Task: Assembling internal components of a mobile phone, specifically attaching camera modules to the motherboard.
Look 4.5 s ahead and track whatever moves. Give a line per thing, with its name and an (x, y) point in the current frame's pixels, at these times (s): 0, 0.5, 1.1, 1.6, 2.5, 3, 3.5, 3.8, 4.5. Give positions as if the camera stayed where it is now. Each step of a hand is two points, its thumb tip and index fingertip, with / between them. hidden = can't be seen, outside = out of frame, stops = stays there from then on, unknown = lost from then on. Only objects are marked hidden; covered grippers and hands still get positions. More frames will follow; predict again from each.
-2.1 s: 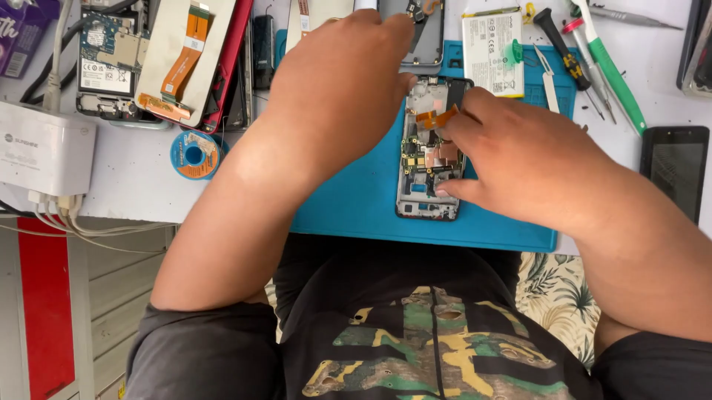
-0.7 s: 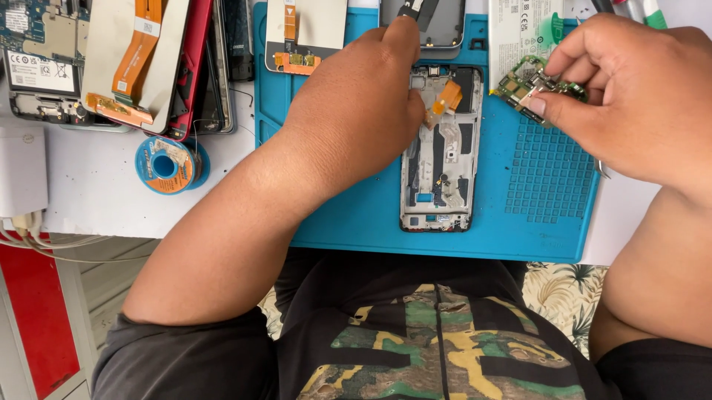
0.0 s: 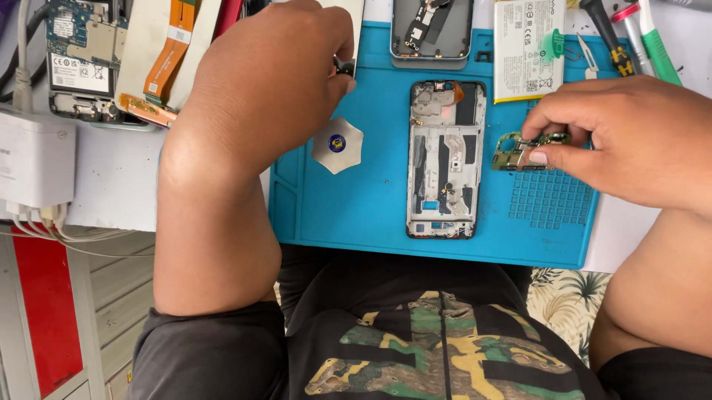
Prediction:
display panel with wide orange flex cable: (165, 58) (165, 58) (165, 58) (165, 58) (165, 58) (165, 58) (179, 28) (181, 27) (270, 54)
blue circuit board with silver shields: (87, 36) (87, 36) (87, 36) (78, 30) (19, 61) (46, 80) stops
left hand: (339, 80)/(333, 63) (385, 25)/(392, 9) (409, 39)/(375, 14) (95, 45)/(60, 43) outside (27, 60)/outside (210, 63)/outside (197, 65)/outside (280, 93)/(202, 5)
right hand: (539, 155)/(534, 139) (535, 122)/(535, 107) (520, 118)/(515, 108) (521, 123)/(517, 110) (519, 130)/(513, 111) (517, 133)/(511, 110) (519, 133)/(513, 107) (521, 134)/(516, 110) (538, 107)/(533, 54)

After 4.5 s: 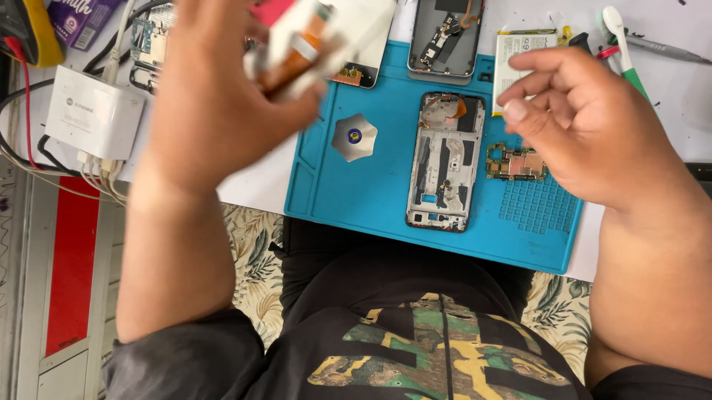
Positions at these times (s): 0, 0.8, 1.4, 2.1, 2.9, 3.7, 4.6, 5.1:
display panel with wide orange flex cable: (311, 44) (461, 61) (467, 55) stops
red phone back cover: (270, 11) (270, 11) (270, 11) (266, 39) (262, 43) (262, 51) stops
left hand: (314, 72)/outside outside/(234, 3) outside/(237, 3) (236, 16)/outside (237, 20)/outside (241, 21)/(255, 4) (233, 40)/(262, 26) (244, 29)/(254, 29)
right hand: (515, 106)/(515, 67) (545, 75)/(524, 47) (553, 71)/(535, 37) (558, 66)/(548, 38) (563, 67)/(549, 34) stops

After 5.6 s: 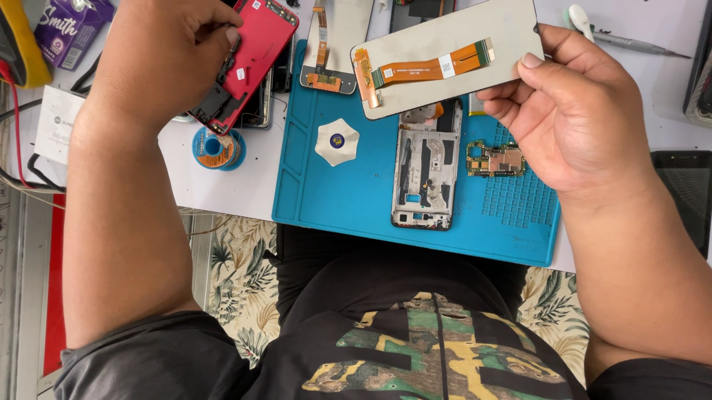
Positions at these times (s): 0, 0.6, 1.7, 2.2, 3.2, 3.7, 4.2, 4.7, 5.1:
left hand: (226, 36)/(234, 36) (214, 25)/(231, 31) (210, 45)/(238, 45) (220, 40)/(223, 68) (237, 40)/(235, 51) (219, 53)/(245, 52) (221, 40)/(235, 47) (229, 41)/(244, 28) (219, 50)/(247, 20)

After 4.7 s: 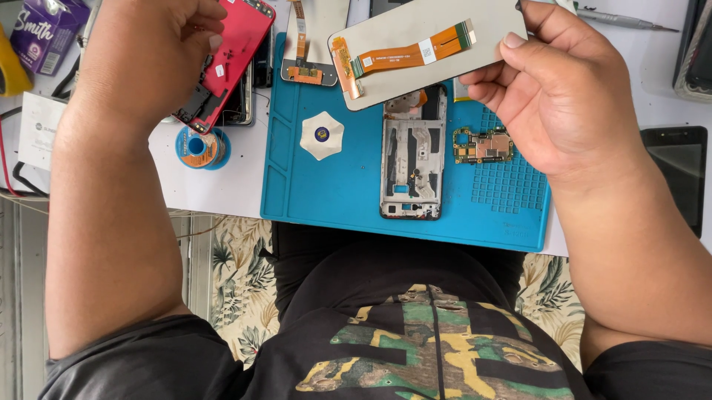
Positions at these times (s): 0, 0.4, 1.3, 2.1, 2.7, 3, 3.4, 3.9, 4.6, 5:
left hand: (202, 37)/(218, 22) (191, 46)/(219, 14) (194, 32)/(228, 31) (198, 27)/(200, 39) (221, 29)/outside (225, 9)/outside outside (182, 15)/outside (210, 30)/(228, 11) (201, 20)/(210, 48)

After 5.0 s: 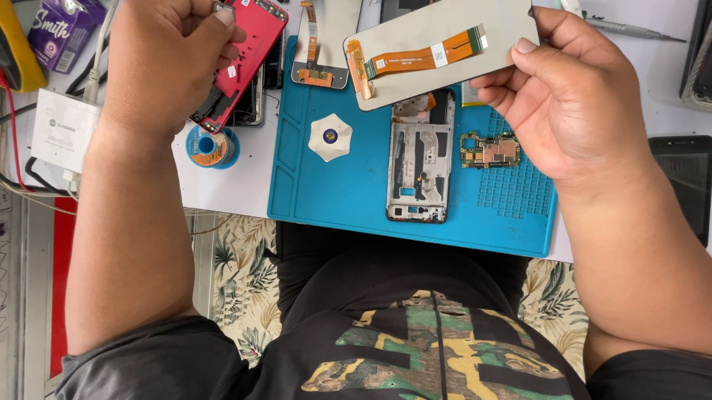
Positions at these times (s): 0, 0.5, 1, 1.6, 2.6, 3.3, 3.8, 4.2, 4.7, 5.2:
display panel with wide orange flex cable: (439, 49) (441, 47) (443, 41) (442, 40) stops
small camera module: (220, 8) hidden hidden (199, 19) hidden (202, 21) (226, 14) hidden hidden hidden
left hand: (216, 22)/(225, 49) (189, 22)/(188, 50) outside/(207, 60) (206, 23)/(219, 22) (199, 22)/(212, 20) (198, 34)/(216, 27) (216, 26)/(257, 17) (206, 35)/(229, 42) (205, 38)/(200, 62) (175, 51)/(188, 63)
right hand: (520, 54)/(500, 17) (523, 49)/(504, 14) (526, 47)/(505, 12) (524, 47)/(504, 13) (526, 46)/(505, 12) (528, 45)/(508, 9) (527, 45)/(507, 13) (528, 46)/(509, 11) stops

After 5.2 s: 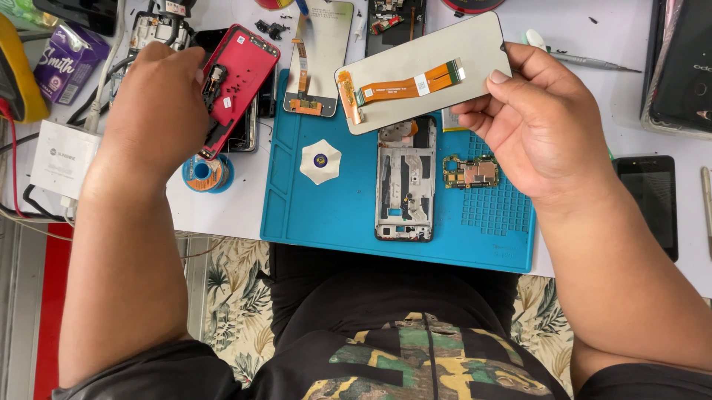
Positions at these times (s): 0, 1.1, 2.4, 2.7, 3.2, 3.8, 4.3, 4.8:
display panel with wide orange flex cable: (423, 73) (508, 6) (563, 75) (442, 53) (200, 74) (196, 88) (199, 79) (199, 79)
small camera module: hidden outside (373, 29) hidden hidden hidden hidden (432, 78)
left hand: (176, 87)/(188, 97) outside (366, 32)/(373, 47) (404, 116)/(423, 74) (387, 112)/(382, 128) (381, 113)/(376, 125) (403, 65)/(398, 68) (413, 83)/(412, 43)
right hand: (494, 81)/(478, 49) (578, 42)/(575, 14) (635, 6)/(628, 41) outside (254, 34)/(240, 16) (243, 38)/(247, 24) (482, 39)/(484, 25) (439, 76)/(442, 74)

